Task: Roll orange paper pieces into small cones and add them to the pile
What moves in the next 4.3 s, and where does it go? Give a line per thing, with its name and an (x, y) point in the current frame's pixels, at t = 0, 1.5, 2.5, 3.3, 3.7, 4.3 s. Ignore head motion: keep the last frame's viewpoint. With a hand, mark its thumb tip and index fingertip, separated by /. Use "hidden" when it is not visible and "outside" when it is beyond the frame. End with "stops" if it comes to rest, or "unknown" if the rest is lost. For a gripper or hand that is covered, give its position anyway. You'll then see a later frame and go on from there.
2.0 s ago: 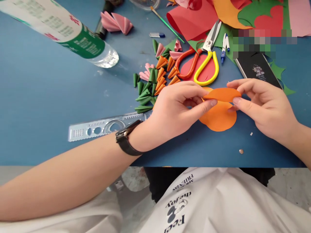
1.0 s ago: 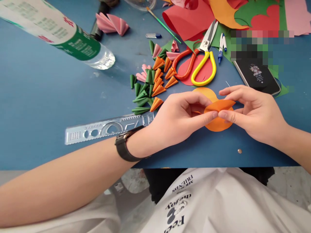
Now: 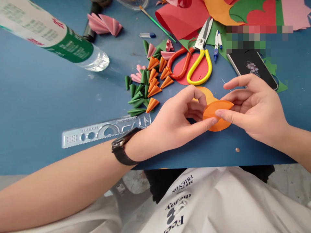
orange paper circle: (218, 110) (217, 121) (215, 124) (213, 124) (212, 122) (213, 120)
left hand: (222, 128)/(205, 112) (218, 120)/(216, 113) (213, 118)/(218, 114) (211, 118)/(217, 112) (219, 116)/(215, 114) (213, 113)/(215, 110)
right hand: (211, 118)/(225, 92) (212, 115)/(225, 91) (211, 121)/(224, 96) (215, 115)/(224, 97) (208, 123)/(223, 102) (216, 103)/(224, 89)

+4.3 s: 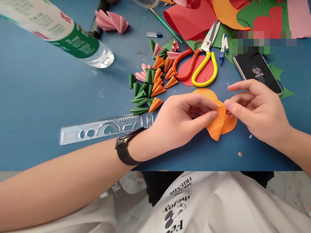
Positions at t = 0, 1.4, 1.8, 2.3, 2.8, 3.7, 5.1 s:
orange paper circle: (217, 123) (215, 117) (213, 118) (213, 116) (221, 110) (215, 103) (228, 102)
left hand: (218, 116)/(220, 113) (207, 111)/(210, 113) (207, 110)/(209, 114) (208, 107)/(213, 108) (222, 121)/(224, 100) (212, 110)/(221, 96) (211, 115)/(217, 106)
right hand: (222, 106)/(230, 92) (221, 108)/(217, 113) (221, 116)/(216, 115) (216, 132)/(216, 103) (224, 104)/(230, 99) (230, 111)/(224, 114) (237, 107)/(229, 110)

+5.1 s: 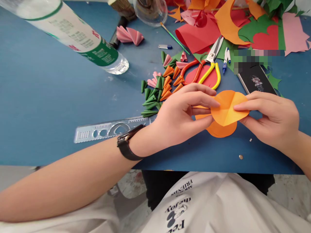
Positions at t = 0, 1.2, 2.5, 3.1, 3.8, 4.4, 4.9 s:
orange paper circle: (229, 107) (223, 121) (223, 120) (225, 120) (223, 116) (222, 112) (226, 115)
left hand: (215, 118)/(220, 110) (221, 132)/(231, 112) (223, 118)/(225, 117) (225, 120)/(225, 115) (226, 126)/(226, 110) (221, 118)/(219, 100) (222, 118)/(223, 124)
right hand: (238, 112)/(231, 115) (228, 125)/(228, 134) (225, 120)/(228, 111) (225, 120)/(227, 107) (224, 118)/(228, 112) (227, 115)/(228, 112) (223, 119)/(231, 127)

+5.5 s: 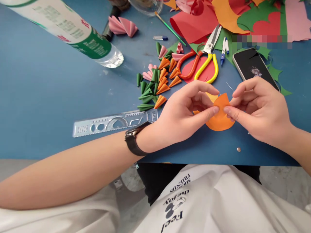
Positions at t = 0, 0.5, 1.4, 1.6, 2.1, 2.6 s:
orange paper circle: (221, 106) (220, 98) (218, 100) (219, 102) (221, 105) (219, 109)
left hand: (220, 112)/(216, 97) (220, 115)/(218, 103) (222, 112)/(220, 95) (221, 110)/(216, 115) (220, 112)/(219, 113) (219, 116)/(212, 121)
right hand: (220, 114)/(236, 102) (225, 104)/(224, 106) (220, 109)/(226, 105) (222, 109)/(228, 97) (220, 112)/(224, 98) (220, 115)/(223, 103)

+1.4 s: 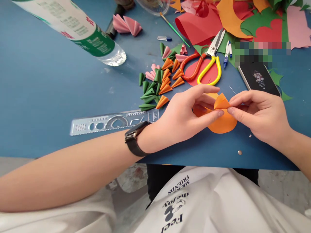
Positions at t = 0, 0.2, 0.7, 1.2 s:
orange paper circle: (222, 102) (223, 104) (224, 108) (222, 112)
left hand: (225, 115)/(224, 97) (224, 113)/(218, 117) (223, 115)/(221, 115) (222, 118)/(215, 123)
right hand: (223, 112)/(230, 108) (225, 111)/(232, 100) (223, 115)/(228, 101) (223, 118)/(226, 106)

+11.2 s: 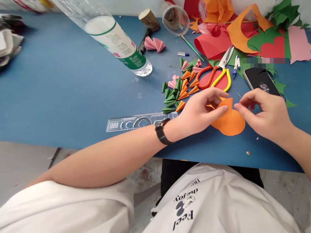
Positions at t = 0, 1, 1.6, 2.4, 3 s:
orange paper circle: (225, 107) (214, 92) (226, 115) (220, 106) (226, 114)
thin metal needle: (240, 96) (238, 102) (238, 105) (240, 113) (248, 106)
left hand: (229, 109)/(229, 99) (223, 93)/(223, 94) (238, 121)/(225, 125) (232, 111)/(225, 108) (237, 121)/(227, 118)
right hand: (236, 106)/(241, 106) (247, 107)/(242, 106) (251, 108)/(250, 112) (236, 111)/(242, 102) (232, 115)/(238, 114)

